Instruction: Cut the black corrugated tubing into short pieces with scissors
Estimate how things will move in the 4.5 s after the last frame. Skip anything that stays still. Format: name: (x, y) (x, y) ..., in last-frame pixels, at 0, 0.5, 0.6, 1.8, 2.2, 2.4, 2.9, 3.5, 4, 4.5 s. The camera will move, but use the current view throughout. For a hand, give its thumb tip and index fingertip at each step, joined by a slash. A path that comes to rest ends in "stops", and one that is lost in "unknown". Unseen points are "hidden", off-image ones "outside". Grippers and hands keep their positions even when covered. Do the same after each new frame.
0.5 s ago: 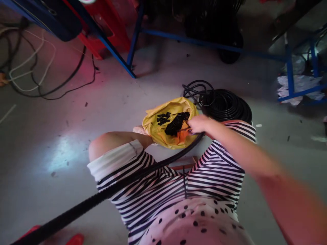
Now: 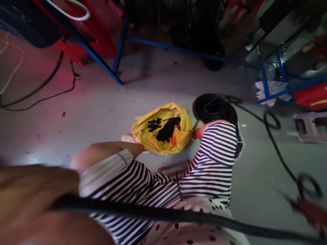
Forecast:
black-handled scissors: hidden hidden (260, 145) (184, 139) (180, 129) (180, 131) (180, 142) (177, 146) stops
long black corrugated tubing: hidden (157, 196) (157, 175) (147, 210) (155, 204) (156, 197) (159, 186) (158, 191) (158, 197) (159, 201)

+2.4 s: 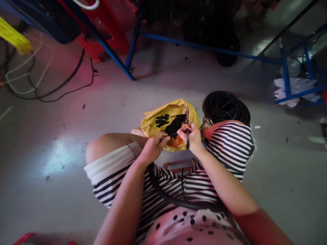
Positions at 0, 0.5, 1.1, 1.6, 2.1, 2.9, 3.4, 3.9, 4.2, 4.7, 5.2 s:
black-handled scissors: (188, 129) (187, 140) (184, 143) (181, 145) (181, 143) (180, 142) (179, 142) (179, 142) (181, 139) (185, 135) (181, 141)
long black corrugated tubing: (160, 193) (163, 182) (163, 187) (162, 193) (163, 197) (163, 199) (164, 196) (164, 196) (164, 196) (165, 186) (166, 185)
left hand: (170, 137)/(170, 139) (161, 131)/(163, 131) (164, 132)/(167, 131) (170, 135)/(171, 131) (170, 135)/(171, 131) (171, 137)/(173, 135) (168, 134)/(168, 131) (169, 134)/(170, 131) (169, 135)/(169, 130) (164, 134)/(165, 133) (164, 132)/(165, 128)
right hand: (177, 129)/(185, 128) (177, 142)/(184, 144) (174, 145)/(182, 144) (174, 148)/(179, 145) (173, 146)/(179, 145) (170, 146)/(175, 142) (170, 144)/(182, 146) (170, 143)/(180, 144) (171, 140)/(181, 142) (175, 134)/(182, 137) (171, 141)/(179, 143)

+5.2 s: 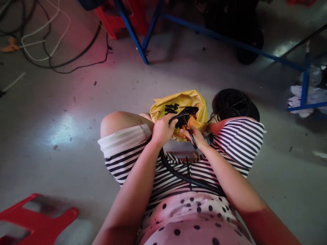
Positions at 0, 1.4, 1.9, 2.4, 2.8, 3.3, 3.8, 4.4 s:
left hand: (175, 120)/(177, 117) (178, 125)/(181, 123) stops

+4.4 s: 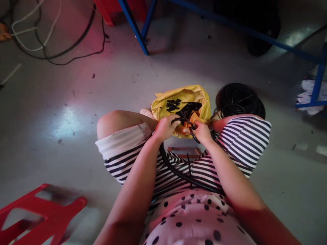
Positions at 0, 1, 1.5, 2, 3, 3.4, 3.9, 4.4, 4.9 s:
black-handled scissors: (191, 128) (197, 126) (193, 131) (191, 130) (192, 130) (191, 129) (191, 129) (194, 124) (201, 121)
long black corrugated tubing: (172, 168) (174, 164) (176, 163) (176, 165) (175, 166) (175, 164) (175, 168) (174, 175) (176, 166)
left hand: (179, 122)/(182, 120) (177, 117)/(177, 118) (180, 117)/(180, 117) (181, 119)/(182, 119) (182, 123)/(183, 121) (181, 123)/(182, 121) (181, 123)/(183, 123) (186, 129)/(184, 133) (181, 121)/(181, 125)
right hand: (183, 130)/(194, 130) (188, 123)/(192, 129) (183, 131)/(188, 132) (181, 131)/(186, 132) (182, 131)/(187, 129) (181, 131)/(190, 133) (181, 130)/(191, 134) (185, 126)/(191, 129) (192, 119)/(195, 126)

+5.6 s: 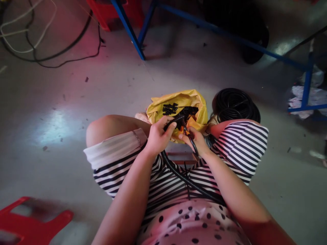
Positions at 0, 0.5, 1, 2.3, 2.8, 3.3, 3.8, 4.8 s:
black-handled scissors: (189, 135) (189, 134) (188, 136) (185, 136) (187, 137) (187, 134) (187, 137) (202, 121)
long black corrugated tubing: (175, 171) (173, 170) (174, 172) (174, 176) (174, 178) (175, 172) (175, 174) (177, 170)
left hand: (176, 123)/(175, 122) (174, 125)/(174, 127) (175, 126)/(174, 128) (176, 128)/(175, 128) (178, 131)/(179, 132) (178, 127)/(178, 128) (179, 130)/(180, 131) (189, 136)/(186, 134)
right hand: (179, 135)/(185, 136) (179, 137)/(186, 136) (179, 137)/(184, 137) (178, 140)/(184, 138) (178, 140)/(185, 138) (179, 139)/(190, 141) (178, 138)/(186, 137) (192, 121)/(194, 125)

